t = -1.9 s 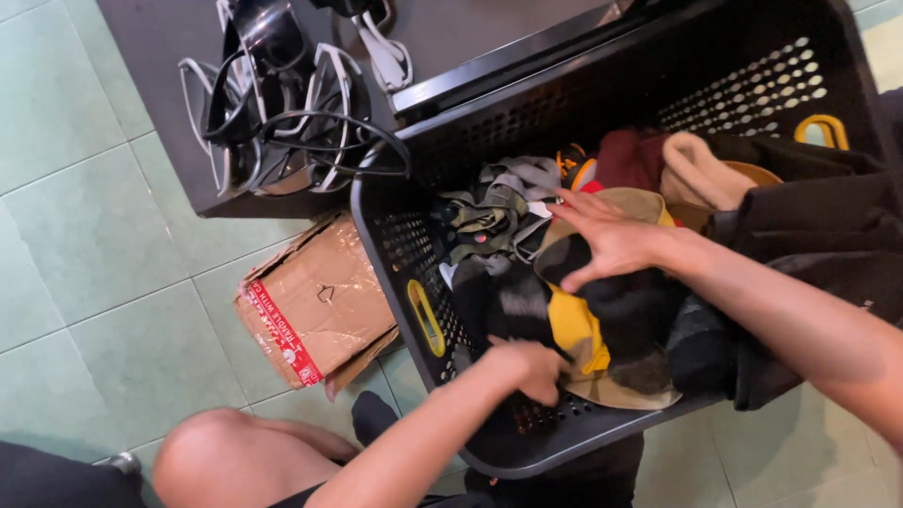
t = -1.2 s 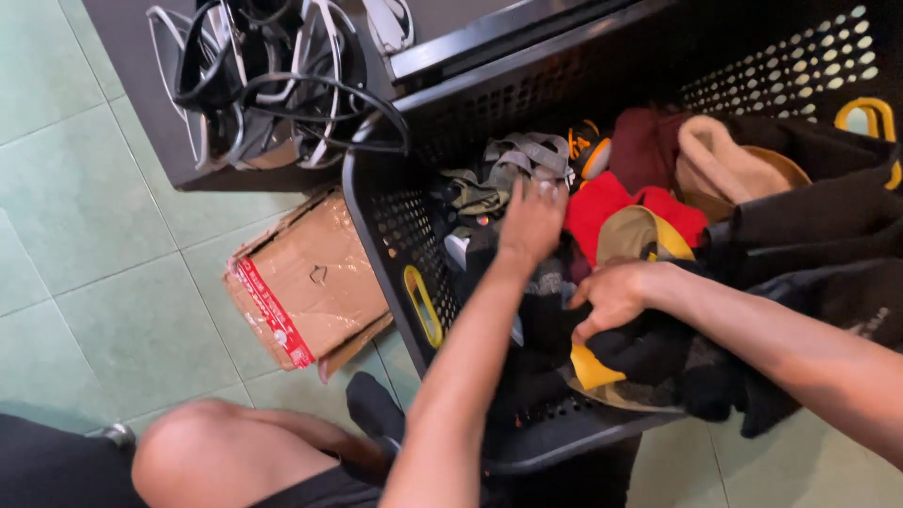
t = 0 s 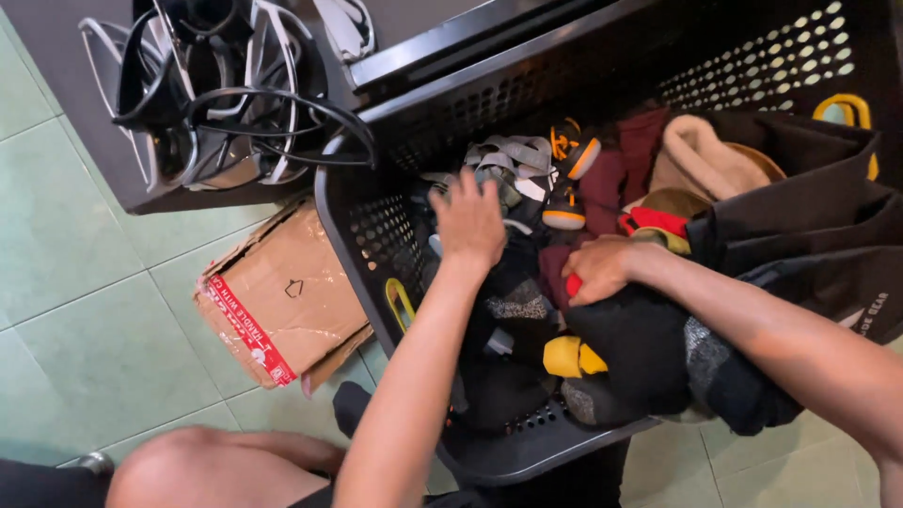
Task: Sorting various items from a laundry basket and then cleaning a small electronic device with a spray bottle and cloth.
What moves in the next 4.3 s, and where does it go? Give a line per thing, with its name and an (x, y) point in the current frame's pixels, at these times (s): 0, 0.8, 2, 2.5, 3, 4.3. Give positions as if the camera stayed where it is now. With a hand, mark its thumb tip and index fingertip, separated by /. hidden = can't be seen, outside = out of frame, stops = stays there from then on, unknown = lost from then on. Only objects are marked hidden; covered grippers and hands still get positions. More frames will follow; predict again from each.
white-framed sunglasses: hidden (543, 267) (584, 267) (541, 236) (525, 232) (439, 281)
dark grey bag with white logo: (840, 296) (840, 296) (840, 296) (840, 296) (675, 210) (653, 174)
black tote bag: (797, 198) (797, 198) (797, 198) (797, 198) hidden (793, 217)
red cloth: (635, 237) (628, 236) (607, 245) (627, 218) hidden hidden
bundle of grey and olive straps: (505, 169) (499, 212) (513, 219) (508, 209) hidden hidden
maroon cloth: (618, 176) (618, 176) (625, 156) (623, 175) stops
left hand: (487, 212)/(489, 189) (522, 269)/(514, 267) (581, 293)/(578, 282) (512, 217)/(517, 226) (586, 266)/(583, 257) (568, 291)/(508, 221)
right hand: (567, 307)/(572, 290) (567, 306)/(561, 279) (570, 226)/(564, 169) (741, 270)/(808, 178) (584, 282)/(656, 236) (625, 240)/(613, 225)

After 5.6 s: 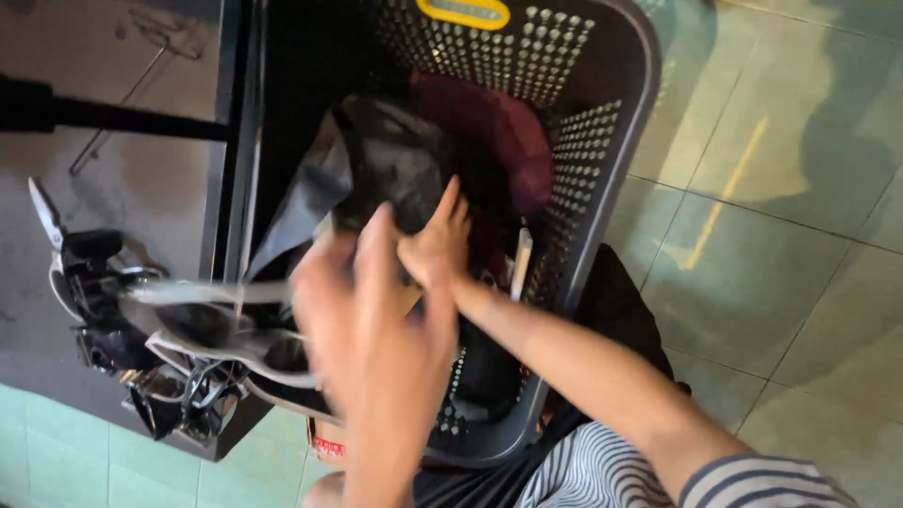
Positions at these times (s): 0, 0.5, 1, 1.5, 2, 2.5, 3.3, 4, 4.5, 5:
white-framed sunglasses: (226, 339) (364, 168) (314, 142) (407, 223) (387, 219) (388, 201) (364, 197) (334, 230) (375, 284) outside
black headlamp with strap: hidden hidden hidden hidden hidden hidden hidden hidden (569, 216) outside
dark grey bag with white logo: (353, 176) (317, 236) (303, 239) (301, 236) (291, 225) (292, 226) (269, 219) (315, 238) (378, 185) (378, 185)
black tote bag: hidden (241, 156) (283, 145) stops
maroon cloth: (295, 250) (295, 250) (295, 250) (440, 301) (428, 272) (457, 318) (432, 350) (428, 289) (508, 302) (508, 302)
left hand: (436, 257)/(376, 210) (429, 214)/(364, 135) (417, 204)/(377, 142) (386, 185)/(379, 169) (375, 178)/(376, 163) (386, 176)/(381, 146) (366, 166)/(363, 140) (428, 230)/(406, 172) (491, 238)/(493, 185) outside
right hand: (388, 222)/(455, 178) (449, 197)/(491, 205) (425, 208)/(436, 227) (442, 233)/(466, 224) (460, 238)/(458, 240) (395, 292)/(397, 266) (356, 315)/(353, 300) (458, 281)/(469, 243) (558, 258)/(588, 222) outside

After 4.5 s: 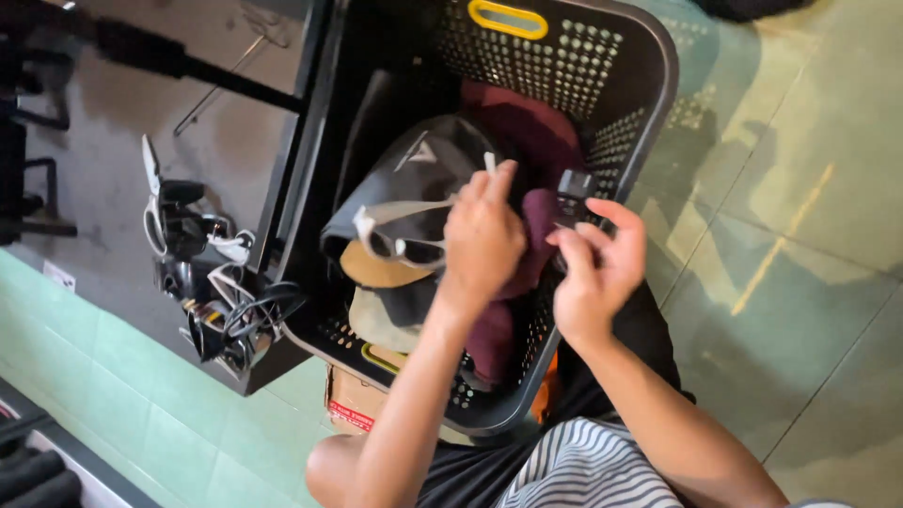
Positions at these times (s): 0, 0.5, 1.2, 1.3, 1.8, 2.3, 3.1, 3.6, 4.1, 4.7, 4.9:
white-framed sunglasses: (402, 236) outside (123, 444) (125, 376) (133, 331) stops
black headlamp with strap: (574, 195) outside outside outside outside outside outside outside outside hidden hidden
left hand: (508, 214)/(515, 167) outside (75, 473)/(69, 463) (96, 405)/(91, 400) (141, 385)/(158, 383) outside outside outside outside unknown
right hand: (562, 232)/(591, 201) outside outside outside/(121, 507) outside outside outside outside unknown

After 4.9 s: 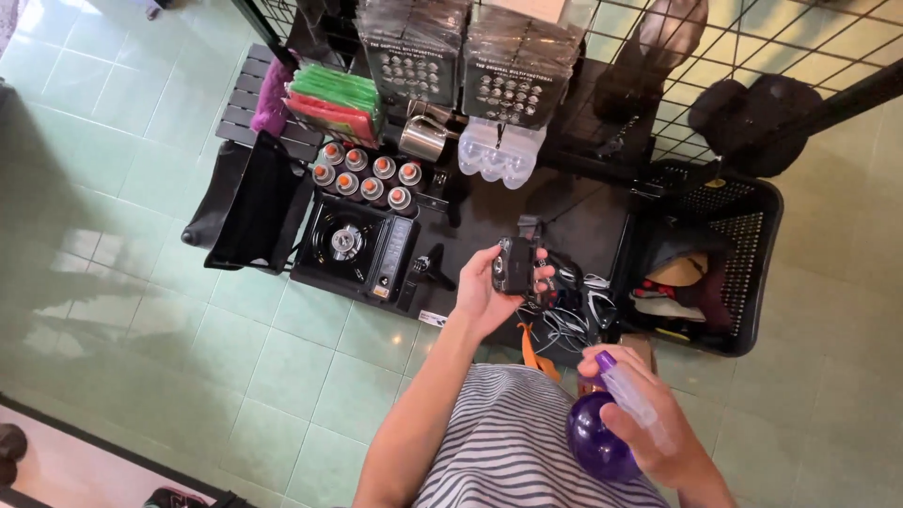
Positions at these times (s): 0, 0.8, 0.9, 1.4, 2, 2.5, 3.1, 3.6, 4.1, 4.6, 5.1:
black headlamp with strap: (515, 265) (518, 259) (517, 261) (521, 258) (513, 278) (507, 264) (455, 305) (442, 317) (481, 303) (513, 289) (488, 275)
purple spray bottle: (610, 423) (615, 407) (609, 404) (593, 404) (598, 413) (608, 410) (639, 175) (609, 162) stops
orange cloth: (536, 356) (536, 356) (536, 356) (536, 356) (536, 356) (536, 356) (536, 356) (536, 356) (523, 351) (643, 246) (560, 278)
left hand: (500, 246)/(534, 244) (514, 243)/(532, 235) (518, 246)/(534, 233) (496, 232)/(532, 237) (500, 233)/(538, 240) (491, 227)/(522, 232) (437, 274)/(464, 278) (419, 289)/(444, 290) (463, 274)/(484, 280) (495, 258)/(517, 259) (523, 263)/(541, 250)
right hand: (605, 405)/(580, 375) (593, 377)/(580, 367) (587, 378)/(575, 366) (573, 377)/(573, 363) (579, 389)/(571, 375) (581, 376)/(573, 366) (635, 148)/(646, 144) (602, 173)/(643, 145) (499, 375)/(517, 356) (595, 324)/(631, 297) (526, 299)/(536, 256)

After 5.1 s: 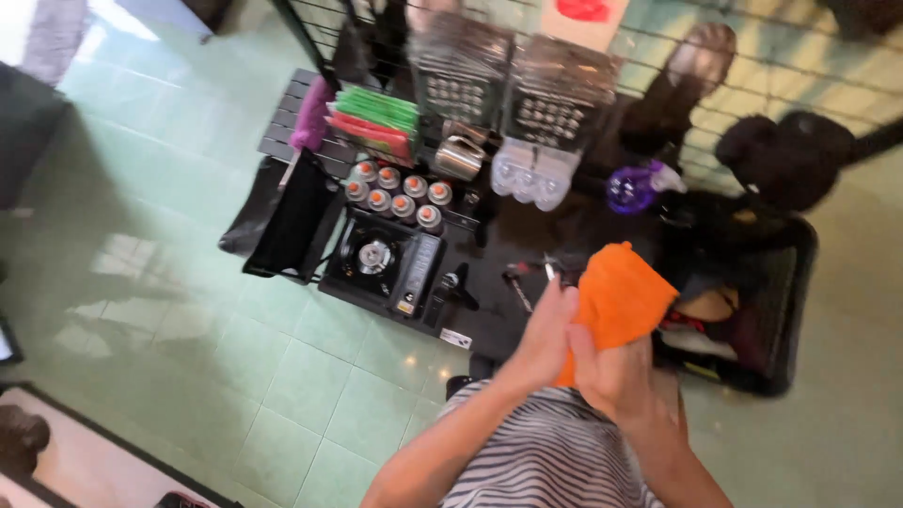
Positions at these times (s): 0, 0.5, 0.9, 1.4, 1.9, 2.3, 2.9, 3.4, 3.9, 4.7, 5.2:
black headlamp with strap: (529, 297) (502, 278) (476, 279) (481, 287) (470, 292) (464, 287) (471, 299) (481, 313) (475, 315) (485, 331) (495, 338)
orange cloth: (618, 299) hidden outside (398, 333) (208, 373) (202, 381) (285, 398) (292, 418) (431, 339) (468, 327) (463, 339)
left hand: (570, 285)/(586, 273) (513, 285)/(519, 276) (447, 253)/(465, 248) (467, 272)/(488, 268) (455, 282)/(471, 271) (453, 285)/(467, 270) (463, 296)/(476, 279) (468, 307)/(481, 291) (453, 284)/(473, 284) (472, 302)/(496, 303) (484, 296)/(509, 306)
right hand: (573, 321)/(586, 278) (507, 326)/(515, 331) (539, 333)/(549, 304) (509, 325)/(512, 313) (509, 303)/(526, 285) (500, 308)/(508, 297) (525, 315)/(528, 307) (529, 330)/(530, 320) (513, 345)/(506, 338) (513, 335)/(522, 327) (512, 332)/(507, 338)

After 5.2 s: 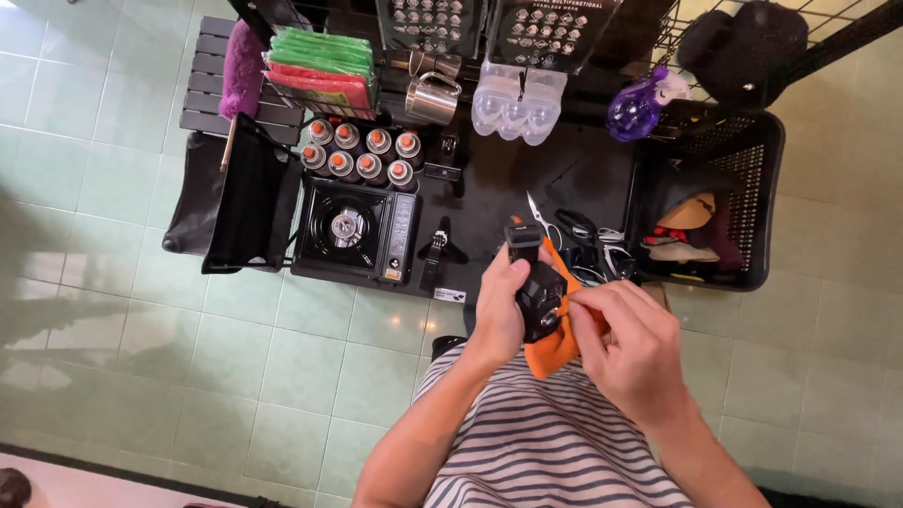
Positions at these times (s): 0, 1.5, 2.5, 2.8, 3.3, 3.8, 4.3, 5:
black headlamp with strap: (540, 299) (544, 312) (548, 297) (526, 274) (511, 277) (517, 282) (496, 297) (510, 307)
orange cloth: (563, 325) (557, 348) (543, 348) (534, 331) (523, 307) (513, 331) (522, 337) (529, 349)
left hand: (521, 256)/(548, 261) (526, 279)/(555, 278) (519, 266)/(554, 269) (490, 228)/(514, 232) (474, 235)/(507, 236) (476, 241)/(514, 242) (460, 242)/(501, 245) (464, 261)/(506, 261)
right hand: (574, 292)/(569, 300) (575, 308)/(573, 307) (567, 313)/(557, 306) (557, 313)/(553, 287) (534, 319)/(520, 293) (533, 319)/(519, 296) (557, 342)/(554, 319) (549, 333)/(556, 323)

